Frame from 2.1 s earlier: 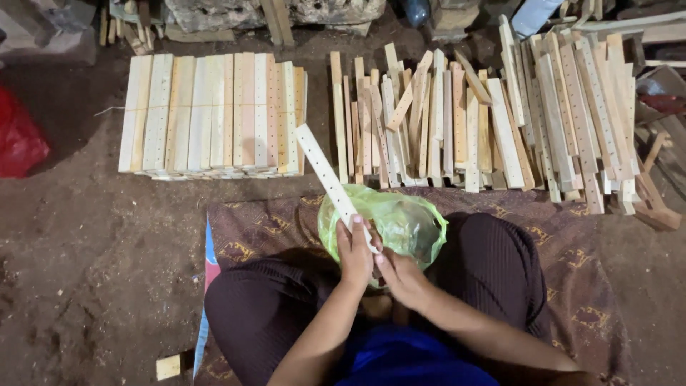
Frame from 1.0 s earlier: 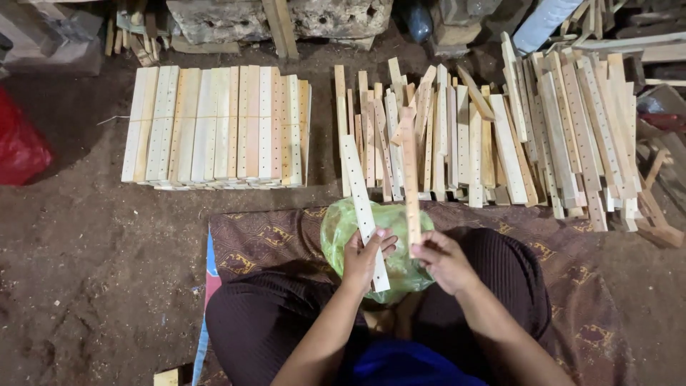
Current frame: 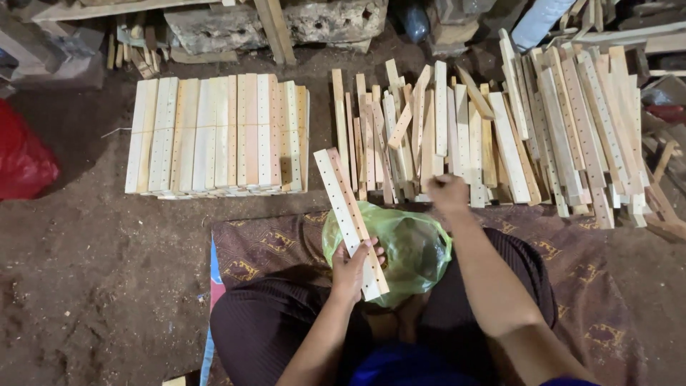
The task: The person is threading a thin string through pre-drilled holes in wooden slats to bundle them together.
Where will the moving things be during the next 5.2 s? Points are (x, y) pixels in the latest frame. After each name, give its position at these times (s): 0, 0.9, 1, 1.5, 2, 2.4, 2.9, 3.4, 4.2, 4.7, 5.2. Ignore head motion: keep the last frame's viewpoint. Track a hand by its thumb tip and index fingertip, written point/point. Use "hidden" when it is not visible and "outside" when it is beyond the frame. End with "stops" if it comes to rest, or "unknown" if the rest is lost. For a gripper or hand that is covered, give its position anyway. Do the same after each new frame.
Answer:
pale drilled wooden slats: (347, 225) (343, 225) (343, 225) (337, 219) (334, 220) (332, 221) (338, 221) (337, 218) (336, 252) (342, 244) (337, 242)
pinkish drilled wooden slat: (358, 220) (355, 218) (356, 216) (345, 206) (339, 206) (336, 212) (341, 217) hidden hidden hidden hidden
peach drilled wooden slat: hidden hidden hidden (364, 130) (367, 138) (364, 152) (358, 195) (351, 213) (345, 232) (355, 233) (347, 227)
tan drilled wooden slat: (409, 107) (409, 107) (409, 107) (414, 93) (412, 104) stops
left hand: (369, 242)/(362, 241) (364, 238)/(356, 238) (365, 237)/(358, 238) (357, 235)/(355, 228) (355, 235)/(353, 229) (355, 232)/(349, 231) (360, 235)/(356, 237) (373, 246)/(366, 243) (330, 222)/(345, 214) (348, 229)/(349, 223) (349, 227)/(345, 223)
right hand: (429, 183)/(434, 183) (409, 175)/(426, 178) (393, 167)/(411, 147) (416, 134)/(434, 133) (374, 191)/(371, 201) (368, 185)/(373, 187) (390, 242)/(394, 238) (379, 278)/(385, 266) (377, 292)/(382, 302) (433, 248)/(388, 260) (378, 279)/(369, 289)

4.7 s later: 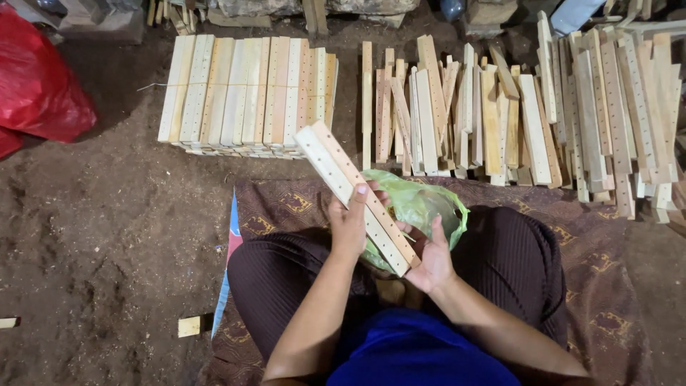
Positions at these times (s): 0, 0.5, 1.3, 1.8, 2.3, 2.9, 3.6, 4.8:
pale drilled wooden slats: (353, 202) (348, 198) (345, 206) (331, 218) (340, 222) (357, 225) (352, 231) (350, 232)
peach drilled wooden slat: (367, 193) (359, 186) (356, 196) (342, 210) (350, 216) (371, 220) (366, 225) (364, 228)
yellow rubber band: hidden hidden hidden hidden hidden (389, 214) (381, 222) (377, 232)
left hand: (360, 184)/(361, 181) (361, 182)/(357, 181) (355, 188)/(354, 185) (347, 203)/(343, 201) (356, 209)/(354, 206) (378, 219)/(379, 210) (377, 228)/(372, 217) (372, 233)/(368, 224)
right hand: (441, 213)/(396, 223) (385, 238)/(375, 248) (375, 258)/(374, 259) (395, 216)/(397, 220) (398, 220)/(404, 225) (399, 222)/(398, 215) (388, 222)/(393, 218) (384, 228)/(383, 232)

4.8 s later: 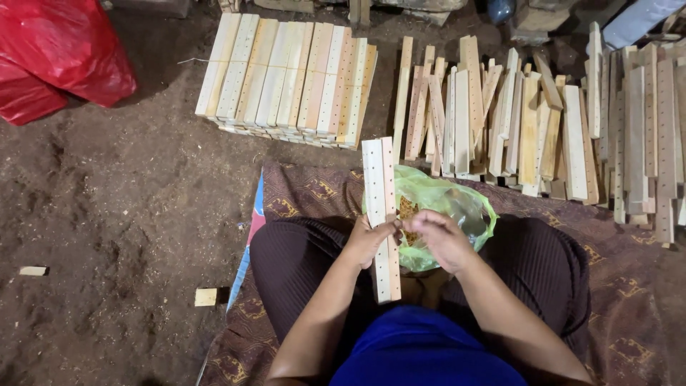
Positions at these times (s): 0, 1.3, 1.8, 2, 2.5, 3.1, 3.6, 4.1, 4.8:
pale drilled wooden slats: (377, 220) (381, 210) (383, 228) (389, 226) (393, 209) (398, 220) (400, 228) (423, 200) (421, 214)
peach drilled wooden slat: (391, 218) (396, 210) (395, 231) (400, 230) (408, 208) (409, 224) (414, 231) (434, 207) (433, 222)
yellow rubber band: (405, 223) (411, 149) (416, 183) (423, 181) (416, 171) (423, 176) (415, 173) (440, 169) (437, 189)
left hand: (399, 224)/(396, 215) (403, 220)/(403, 213) (392, 252)/(391, 257) (393, 252)/(394, 252) (414, 227)/(409, 231) (399, 253)/(396, 247) (416, 242)/(415, 240) (409, 260)/(405, 256) (416, 272)/(410, 270)
right hand: (413, 220)/(411, 224) (424, 139)/(429, 115) (411, 183)/(402, 176) (437, 169)/(439, 156) (464, 153)/(454, 140) (429, 165)/(430, 136) (425, 158)/(411, 155) (452, 156)/(430, 163) (459, 138)/(436, 148)

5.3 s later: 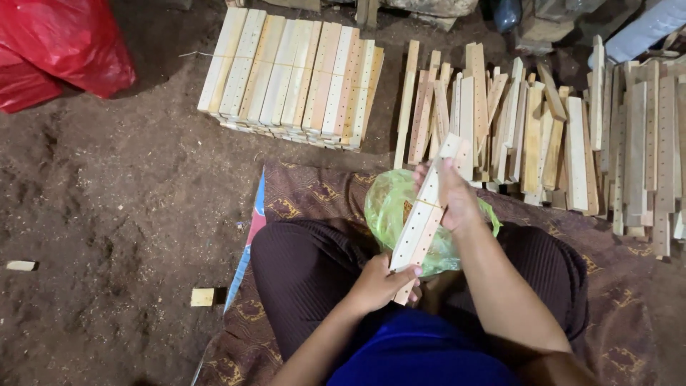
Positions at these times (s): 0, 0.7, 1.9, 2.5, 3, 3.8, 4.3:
pale drilled wooden slats: (424, 214) (415, 209) (354, 83) (357, 79) (356, 96) (351, 83) (351, 83)
peach drilled wooden slat: (436, 220) (426, 215) (364, 85) (366, 81) (364, 99) (360, 85) (360, 85)
yellow rubber band: (430, 205) (420, 204) (358, 75) (361, 72) (359, 89) (356, 76) (356, 76)
light pink wooden slat: (406, 104) (406, 104) (406, 104) (406, 104) (406, 104) (406, 104) (412, 69)
left hand: (417, 269)/(411, 270) (413, 261)/(406, 262) (343, 132)/(342, 135) (309, 103)/(336, 109) (315, 139)/(335, 140) (383, 209)/(375, 182) (387, 171)/(371, 165)
right hand: (454, 156)/(430, 162) (421, 188)/(413, 192) (354, 76)/(368, 64) (361, 68)/(372, 74) (360, 81)/(368, 93) (446, 124)/(455, 122) (389, 109)/(399, 93)

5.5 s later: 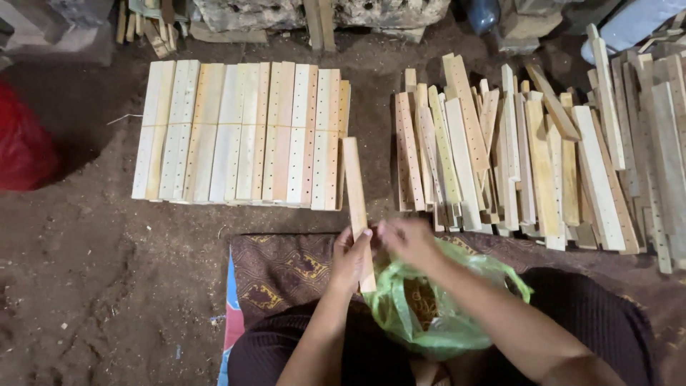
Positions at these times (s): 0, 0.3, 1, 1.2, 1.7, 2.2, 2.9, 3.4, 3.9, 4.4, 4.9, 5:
light pink wooden slat: (359, 212) (362, 221) (374, 230) (392, 244) (399, 305) (385, 262) (375, 243) (379, 243) (395, 272) (400, 318) (404, 333) (404, 335)
cream and tan wooden slat: (411, 152) (403, 157) (421, 207) (413, 235) (404, 285) (387, 249) hidden hidden hidden hidden hidden hidden
pair of yellowish wooden slats: (442, 155) (442, 155) (442, 155) (442, 155) (442, 155) (442, 155) (442, 155) (448, 157) (432, 257) (425, 304) (423, 324) (424, 326)
left hand: (369, 234)/(366, 228) (364, 234)/(371, 236) (377, 243)/(384, 241) (385, 263)/(394, 272) (402, 316)/(413, 301) (394, 261)/(403, 272) (369, 241)/(383, 251) (374, 239)/(388, 253) (400, 270)/(416, 273) (438, 331)/(423, 321) (437, 340)/(427, 327) (436, 342)/(429, 324)
right hand: (385, 236)/(394, 245) (402, 213)/(410, 206) (436, 289)/(432, 273) (433, 324)/(428, 304) (444, 381)/(431, 368) (408, 356)/(417, 318) (415, 207)/(417, 205) (449, 195)/(459, 193) (468, 321)/(449, 311) (457, 378)/(457, 322) outside/(442, 334) outside/(442, 335)

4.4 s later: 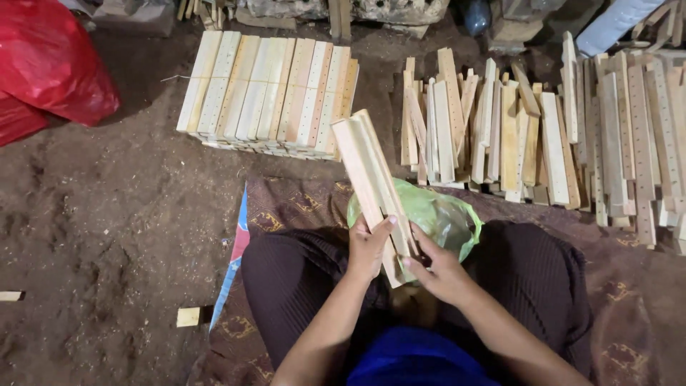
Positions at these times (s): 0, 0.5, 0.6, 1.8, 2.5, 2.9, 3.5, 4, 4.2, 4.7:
light pink wooden slat: (367, 204) (367, 211) (367, 212) (362, 212) (354, 210) (343, 214) (372, 218) (362, 203) (366, 207) (384, 224)
pair of yellowish wooden slats: (386, 193) (382, 205) (382, 206) (376, 199) (363, 195) (353, 199) (386, 199) (370, 192) (372, 200) hidden
left hand: (395, 219)/(385, 215) (393, 221)/(388, 216) (391, 220)/(389, 214) (388, 218)/(386, 210) (375, 200)/(372, 191) (363, 198)/(360, 191) (396, 214)/(394, 205) (387, 206)/(385, 205) (396, 209)/(366, 204) (394, 206)/(392, 198)
right hand: (408, 260)/(413, 222) (403, 268)/(400, 229) (400, 270)/(400, 230) (390, 272)/(400, 220) (409, 254)/(393, 253) (399, 266)/(400, 241) (391, 282)/(391, 276) (380, 281)/(405, 228) (398, 267)/(400, 229) (401, 273)/(388, 272)

